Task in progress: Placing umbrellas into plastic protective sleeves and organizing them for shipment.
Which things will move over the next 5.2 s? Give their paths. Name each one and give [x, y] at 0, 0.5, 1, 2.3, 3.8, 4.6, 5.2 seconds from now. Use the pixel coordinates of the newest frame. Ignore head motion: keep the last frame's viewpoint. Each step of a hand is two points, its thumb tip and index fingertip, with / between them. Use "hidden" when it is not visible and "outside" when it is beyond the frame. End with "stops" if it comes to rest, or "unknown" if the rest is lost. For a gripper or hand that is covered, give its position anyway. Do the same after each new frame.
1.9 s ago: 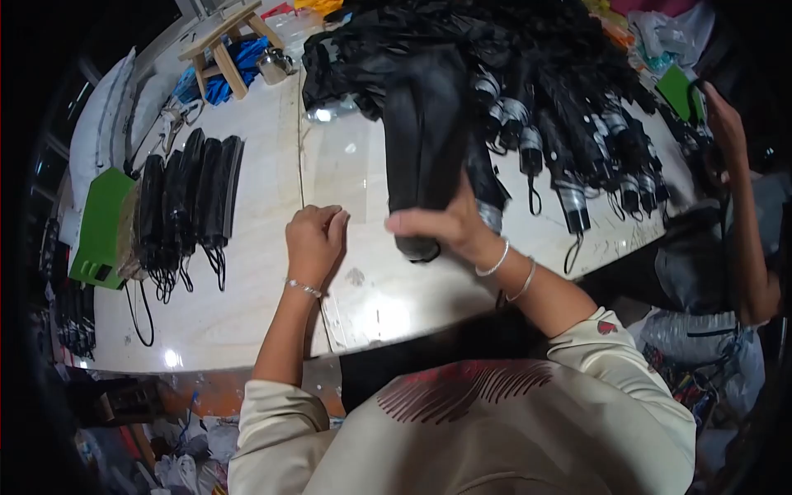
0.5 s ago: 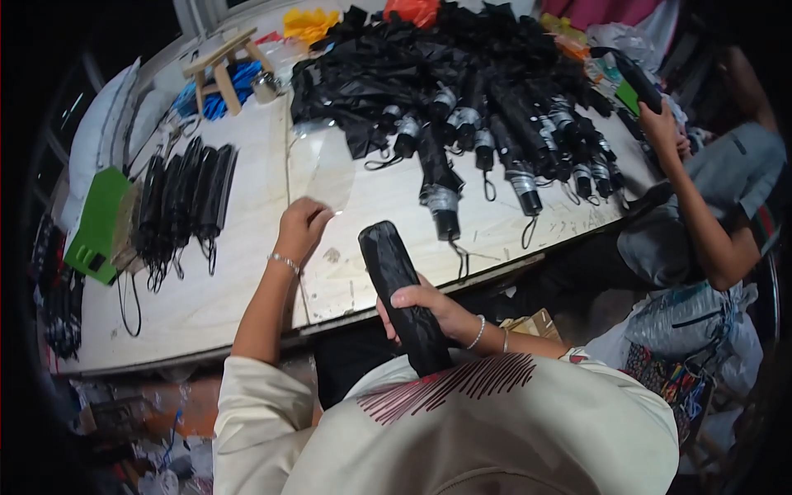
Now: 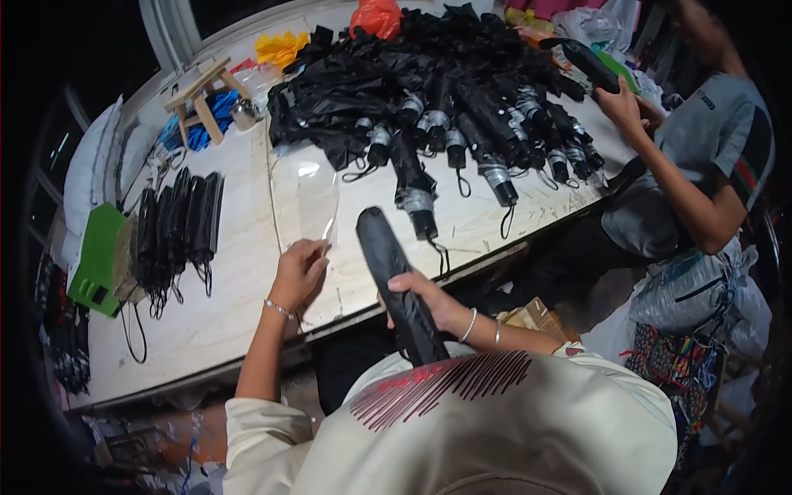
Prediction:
folded umbrella in black cover: [400, 287] [380, 298] [387, 297] [393, 303] [401, 295] [406, 296] [398, 266]
clear plastic sleeve: [309, 204] [303, 218] [313, 213] [333, 202] [320, 194] [345, 201] [316, 204]
left hand: [324, 258]/[327, 247] [317, 249]/[318, 241] [325, 250]/[330, 246] [330, 247]/[341, 241] [345, 226]/[333, 212] [341, 238]/[347, 234] [336, 252]/[336, 255]
right hand: [392, 286]/[377, 285] [374, 294]/[361, 298] [382, 292]/[367, 302] [394, 297]/[371, 315] [405, 298]/[386, 312] [403, 296]/[386, 309] [406, 279]/[376, 241]

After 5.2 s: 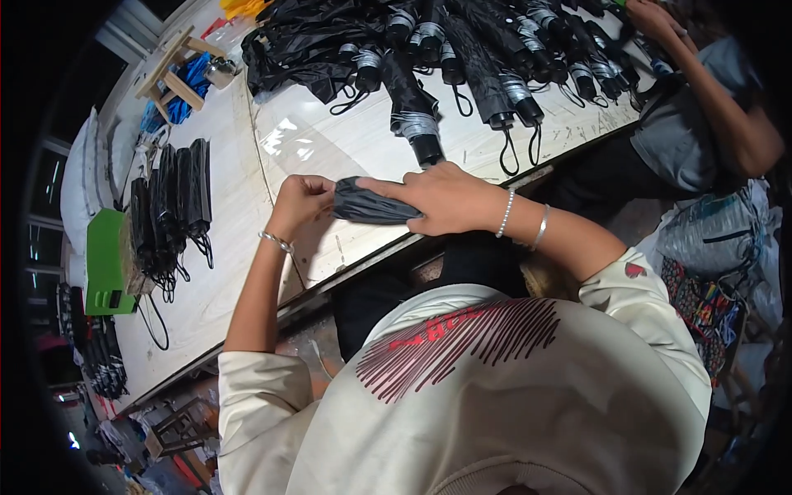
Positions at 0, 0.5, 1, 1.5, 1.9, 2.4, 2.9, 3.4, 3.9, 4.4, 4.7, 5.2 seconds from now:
folded umbrella in black cover: [402, 204] [404, 204] [405, 201] [400, 198] [404, 192] [287, 124] [332, 152] [352, 179] [391, 138] [391, 138] [391, 138] [407, 153]
clear plastic sleeve: [303, 148] [317, 142] [311, 144] [311, 145] [233, 164] [195, 159] [195, 159] [209, 167] [288, 140] [285, 136] [290, 136] [295, 137]
left hand: [335, 195]/[334, 199] [329, 194]/[337, 193] [339, 186]/[343, 183] [330, 172]/[313, 166] [308, 172]/[288, 165] [339, 104]/[244, 41] [380, 187]/[351, 172] [258, 171]/[250, 173] [313, 178]/[318, 172] [308, 177]/[309, 173] [289, 173]/[291, 172] [334, 176]/[332, 174]
right hand: [413, 219]/[374, 179] [418, 218]/[370, 185] [420, 215]/[372, 179] [417, 213]/[375, 173] [421, 211]/[378, 164] [310, 190]/[309, 88] [405, 190]/[384, 142] [366, 199]/[338, 148] [337, 165]/[322, 152] [327, 172]/[330, 168] [329, 177]/[330, 165] [402, 158]/[373, 120]

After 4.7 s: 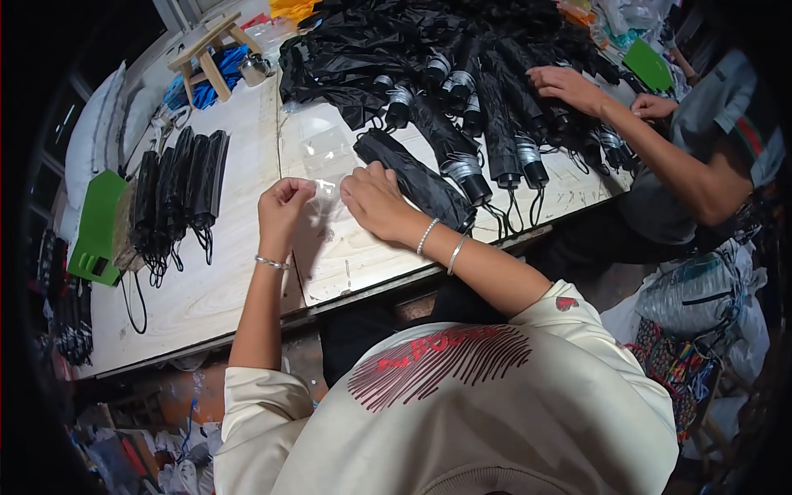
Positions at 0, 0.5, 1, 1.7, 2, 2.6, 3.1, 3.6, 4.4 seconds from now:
folded umbrella in black cover: [416, 179] [426, 194] [415, 233] [409, 228] [401, 224] [348, 146] [180, 158] [162, 187] [181, 169]
clear plastic sleeve: [324, 155] [328, 156] [346, 154] [345, 144] [331, 139] [302, 67] [178, 145] [163, 177] [181, 169]
left hand: [308, 189]/[309, 189] [348, 201]/[347, 199] [350, 192]/[353, 193] [352, 176]/[357, 168] [328, 178]/[345, 168] [387, 162]/[345, 112] [211, 180]/[183, 183] [171, 189]/[150, 199] [413, 169]/[414, 152]
right hand: [345, 201]/[347, 190] [416, 198]/[396, 155] [411, 246]/[378, 204] [412, 247]/[383, 199] [402, 247]/[377, 187] [350, 207]/[366, 136] [397, 241]/[384, 212] [394, 248]/[381, 218] [559, 305]/[565, 299]

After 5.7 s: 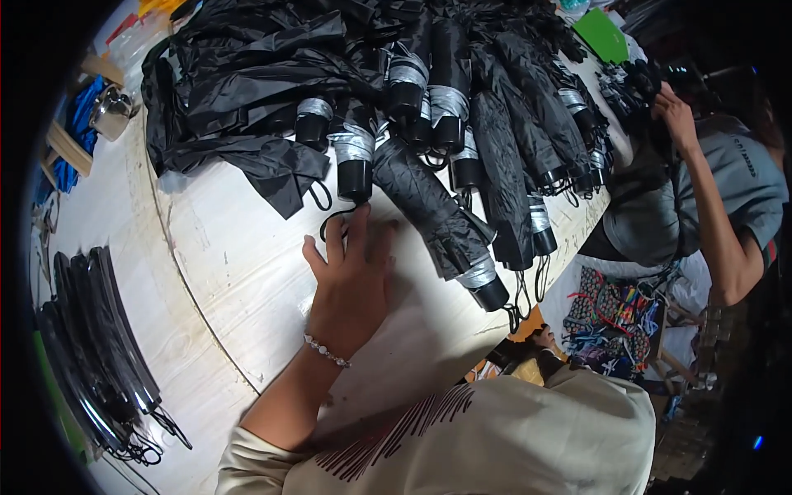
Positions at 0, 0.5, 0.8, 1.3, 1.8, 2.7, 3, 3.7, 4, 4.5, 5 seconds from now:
folded umbrella in black cover: [505, 186] [505, 186] [505, 186] [509, 189] [629, 239] [422, 207] [275, 189] [472, 4] [351, 1] [283, 70] outside
black fabric umbrella cover: hidden hidden hidden hidden hidden [90, 81] [122, 67] hidden [130, 59] [134, 22] hidden
bunch of black fabric covers: [266, 167] [266, 167] [272, 141] [161, 106] [166, 90] outside hidden hidden hidden hidden hidden
left hand: [418, 263]/[427, 227] [410, 263]/[418, 230] [334, 226]/[336, 197] [114, 144]/[113, 122] [150, 58]/[126, 87] outside [130, 94]/[117, 88] [153, 42]/[139, 62] [174, 57]/[160, 74] [176, 65]/[163, 62] [110, 61]/[99, 77]
right hand: [573, 303]/[573, 295] [529, 306]/[537, 295] [572, 237]/[592, 221] [490, 193]/[504, 123] [600, 273]/[639, 141] [435, 260]/[373, 129] [277, 209]/[206, 178] [471, 5]/outside [384, 9]/outside [252, 68]/[253, 51] outside

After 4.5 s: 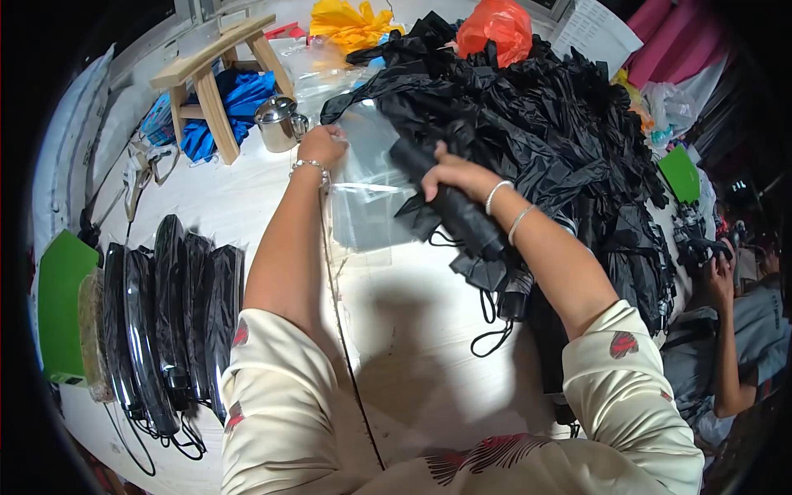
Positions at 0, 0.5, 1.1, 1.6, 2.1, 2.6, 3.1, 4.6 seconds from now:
folded umbrella in black cover: [448, 198] [548, 163] [501, 381] [519, 387] [502, 416] [499, 431] [511, 424] [520, 407]
clear plastic sleeve: hidden hidden [402, 353] [428, 349] [423, 336] [423, 336] [423, 336] [423, 349]
left hand: [354, 147]/[340, 136] [307, 120]/[290, 125] [394, 394]/[382, 395] [394, 409]/[390, 401] [489, 443]/[473, 382] [540, 456]/[540, 419] [426, 394]/[415, 363] [398, 388]/[401, 385]
right hand: [429, 191]/[423, 167] [543, 152]/[518, 100] [473, 393]/[458, 354] [433, 402]/[425, 381] [495, 424]/[517, 368] [464, 438]/[513, 363] [500, 428]/[512, 366] [443, 389]/[439, 380]

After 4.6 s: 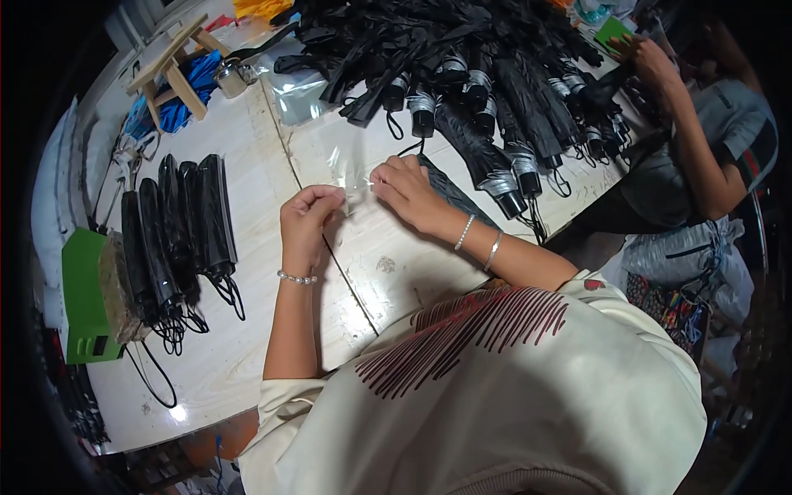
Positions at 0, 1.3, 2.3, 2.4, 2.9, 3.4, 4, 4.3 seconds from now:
folded umbrella in black cover: [455, 200] [445, 237] [378, 170] [370, 168] [256, 179] [202, 198] stops
clear plastic sleeve: [349, 161] [360, 159] [316, 93] [366, 91] [249, 163] [202, 198] stops
left hand: [337, 195]/[339, 194] [374, 194]/[376, 186] [380, 206]/[334, 128] [406, 185]/[345, 100] [298, 229]/[249, 201] [275, 155]/[259, 124] [363, 120]/[334, 88] [405, 111]/[401, 99]
right hand: [375, 190]/[374, 190] [449, 251]/[417, 201] [389, 224]/[396, 128] [381, 218]/[383, 144] [416, 252]/[412, 189] [399, 267]/[385, 245] [447, 145]/[440, 108] [446, 147]/[435, 109]

